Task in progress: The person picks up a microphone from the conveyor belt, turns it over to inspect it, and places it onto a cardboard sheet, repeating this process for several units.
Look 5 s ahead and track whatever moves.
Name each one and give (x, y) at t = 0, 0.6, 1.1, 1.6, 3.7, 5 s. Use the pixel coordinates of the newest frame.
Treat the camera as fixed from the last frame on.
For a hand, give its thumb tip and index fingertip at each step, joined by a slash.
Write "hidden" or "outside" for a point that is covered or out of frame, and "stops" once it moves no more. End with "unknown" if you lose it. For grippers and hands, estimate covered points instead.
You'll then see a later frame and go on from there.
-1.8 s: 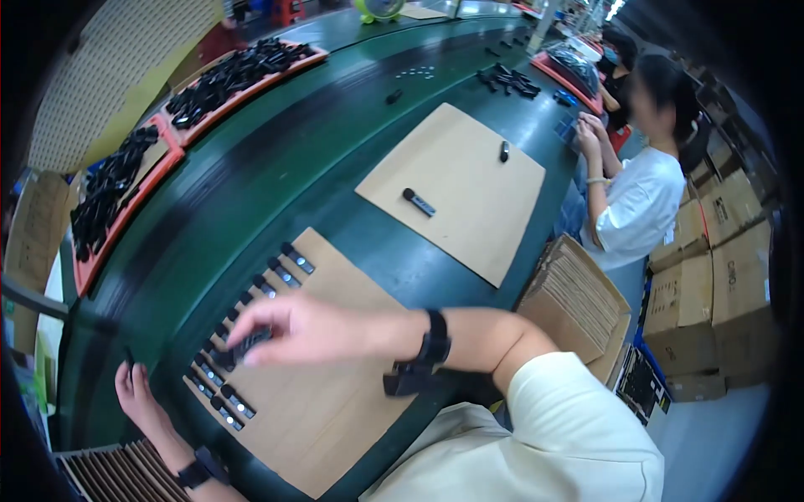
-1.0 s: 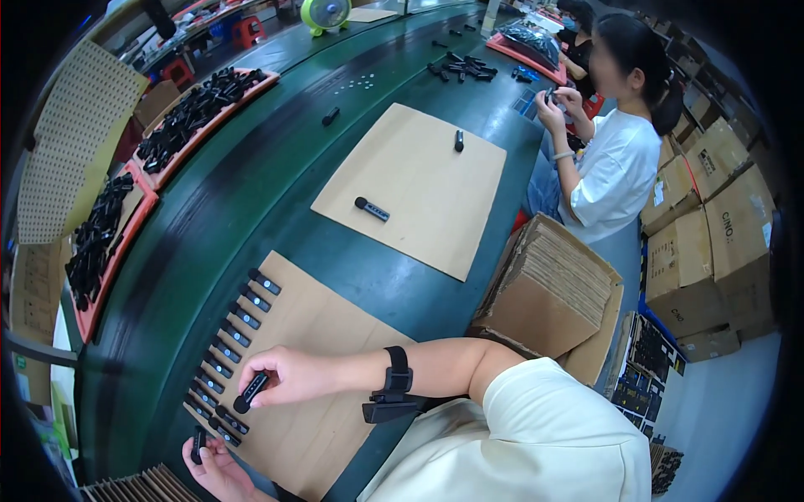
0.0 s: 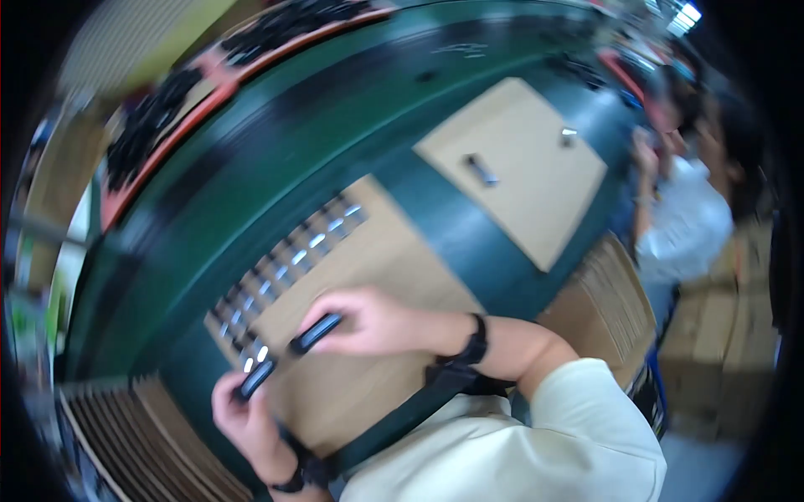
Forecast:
black clip-on microphone: (254, 379) (287, 378) (292, 382) (290, 375) (274, 324) (274, 327)
black clip-on microphone: (315, 333) (343, 336) (346, 339) (332, 339) (324, 335) (294, 312)
left hand: (260, 384)/(243, 372) (301, 384)/(282, 370) (309, 387)/(289, 372) (304, 378)/(289, 362) (295, 351)/(291, 341) (336, 376)/(321, 364)
right hand: (319, 349)/(306, 331) (346, 352)/(327, 336) (348, 354)/(326, 338) (343, 350)/(324, 316) (352, 346)/(333, 340) (322, 244)/(300, 229)

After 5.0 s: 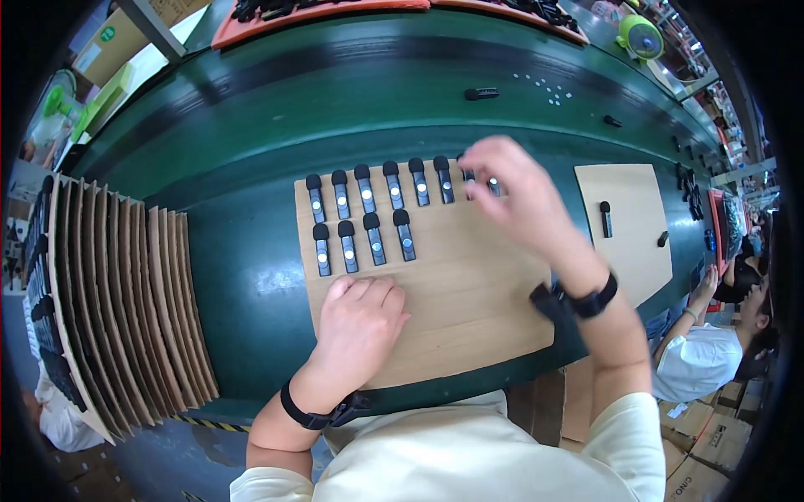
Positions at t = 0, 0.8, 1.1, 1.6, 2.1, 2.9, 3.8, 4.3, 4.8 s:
black clip-on microphone: (481, 93) (431, 226) (414, 300) (420, 307) (432, 315) (437, 246) (438, 230) stops
black clip-on microphone: (612, 120) (612, 120) (612, 120) (612, 120) (612, 120) (612, 120) (612, 120) (612, 120) (554, 94)
left hand: (401, 319)/(399, 300) (407, 301)/(399, 276) (409, 314)/(404, 282) (414, 322)/(409, 293) (415, 324)/(422, 301) (417, 324)/(413, 306) (411, 316)/(407, 302) (408, 316)/(406, 311) (411, 323)/(406, 314)
right hand: (475, 190)/(467, 164) (456, 224)/(448, 199) (435, 311)/(438, 281) (432, 320)/(439, 294) (435, 323)/(437, 307) (448, 273)/(444, 263) (443, 264)/(445, 240) (552, 129)/(552, 126) (527, 120)/(526, 110)

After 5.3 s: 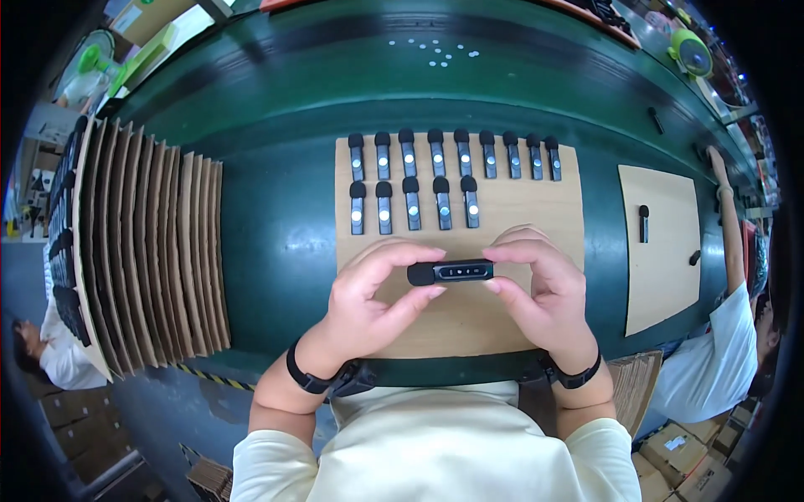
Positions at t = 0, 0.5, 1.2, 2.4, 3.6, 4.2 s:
black clip-on microphone: (450, 271) (450, 281) hidden hidden (494, 205) (494, 206)
black clip-on microphone: (656, 119) (656, 119) (656, 119) (656, 119) (656, 119) (584, 88)
left hand: (436, 289)/(433, 251) (440, 298)/(440, 273) (451, 297)/(450, 280) (451, 309)/(451, 291) (443, 310)/(442, 286) (443, 305)/(443, 282)

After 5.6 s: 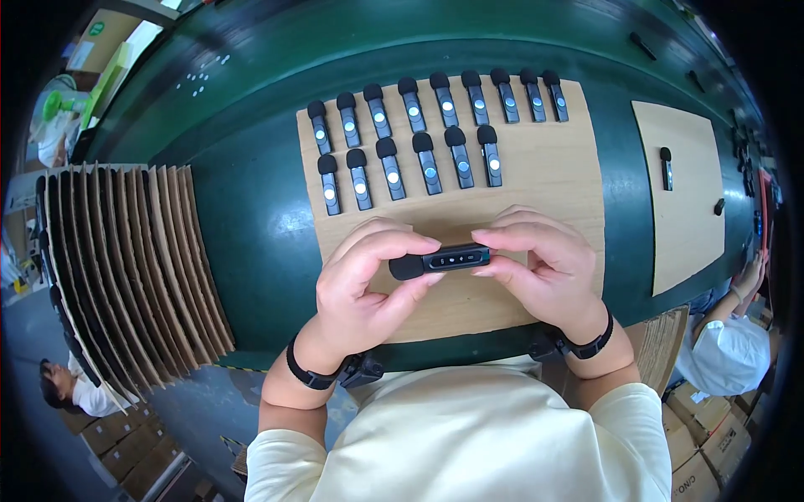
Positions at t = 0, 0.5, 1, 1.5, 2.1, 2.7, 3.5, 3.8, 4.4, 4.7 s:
black clip-on microphone: (440, 261) (437, 269) (497, 198) (530, 158) (519, 153) stops
black clip-on microphone: (642, 45) (642, 45) (642, 45) (642, 45) (642, 45) (580, 21) (401, 262) (426, 262) (442, 260) (432, 268)
left hand: (434, 273)/(428, 243) (442, 283)/(439, 252) (453, 275)/(450, 237) (448, 278)/(447, 249) (447, 279)/(446, 253) (446, 275)/(445, 253) (433, 265)/(422, 220) (440, 273)/(433, 239) (441, 274)/(434, 245) (451, 280)/(443, 247)
right hand: (474, 273)/(476, 236) (474, 275)/(475, 254) (472, 275)/(471, 253) (547, 188)/(548, 175) (537, 188)/(535, 177) (594, 35)/(597, 22) (488, 258)/(482, 218) (481, 267)/(478, 230) (480, 271)/(478, 233) (475, 276)/(470, 249)

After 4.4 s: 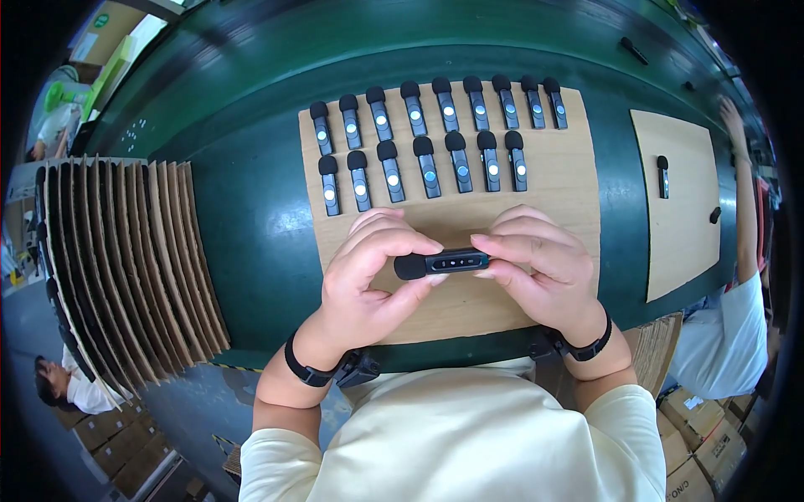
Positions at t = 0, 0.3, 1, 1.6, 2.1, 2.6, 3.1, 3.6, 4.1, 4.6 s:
black clip-on microphone: (442, 262) (432, 270) (472, 254) (546, 177) (543, 159) stops
black clip-on microphone: (633, 50) (633, 50) (633, 50) (633, 50) (633, 50) (573, 29) (486, 229) (440, 278) (438, 261) (436, 269)
right hand: (477, 275)/(475, 237) (471, 279)/(468, 252) (483, 267)/(483, 244) (556, 211)/(556, 202) (580, 145)/(578, 127) (582, 40)/(583, 27) (514, 251)/(513, 213) (464, 275)/(465, 240) (470, 274)/(470, 238) (468, 278)/(471, 246)

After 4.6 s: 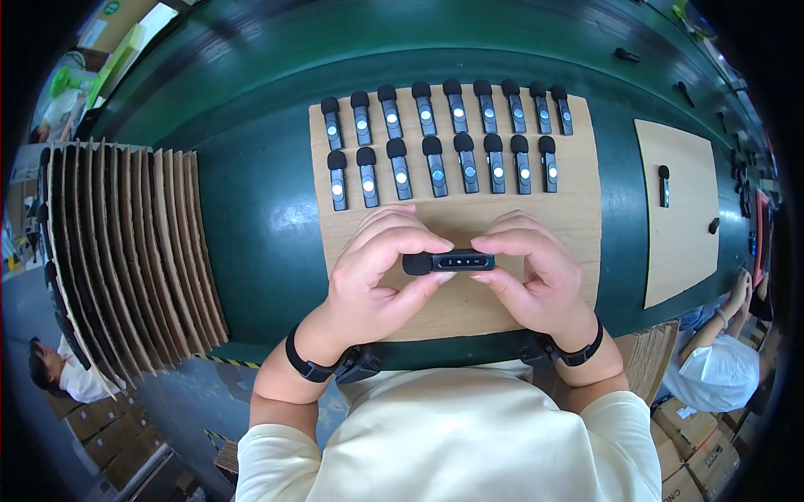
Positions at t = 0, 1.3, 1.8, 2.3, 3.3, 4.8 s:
black clip-on microphone: (448, 262) (594, 175) (578, 165) stops
black clip-on microphone: (626, 55) (626, 55) (626, 55) (626, 55) (450, 257) (431, 260)
right hand: (473, 277)/(478, 245) (591, 201)/(598, 187) (583, 200)/(586, 195) (606, 109)/(606, 89) (500, 263)/(502, 227) (477, 269)/(479, 240)

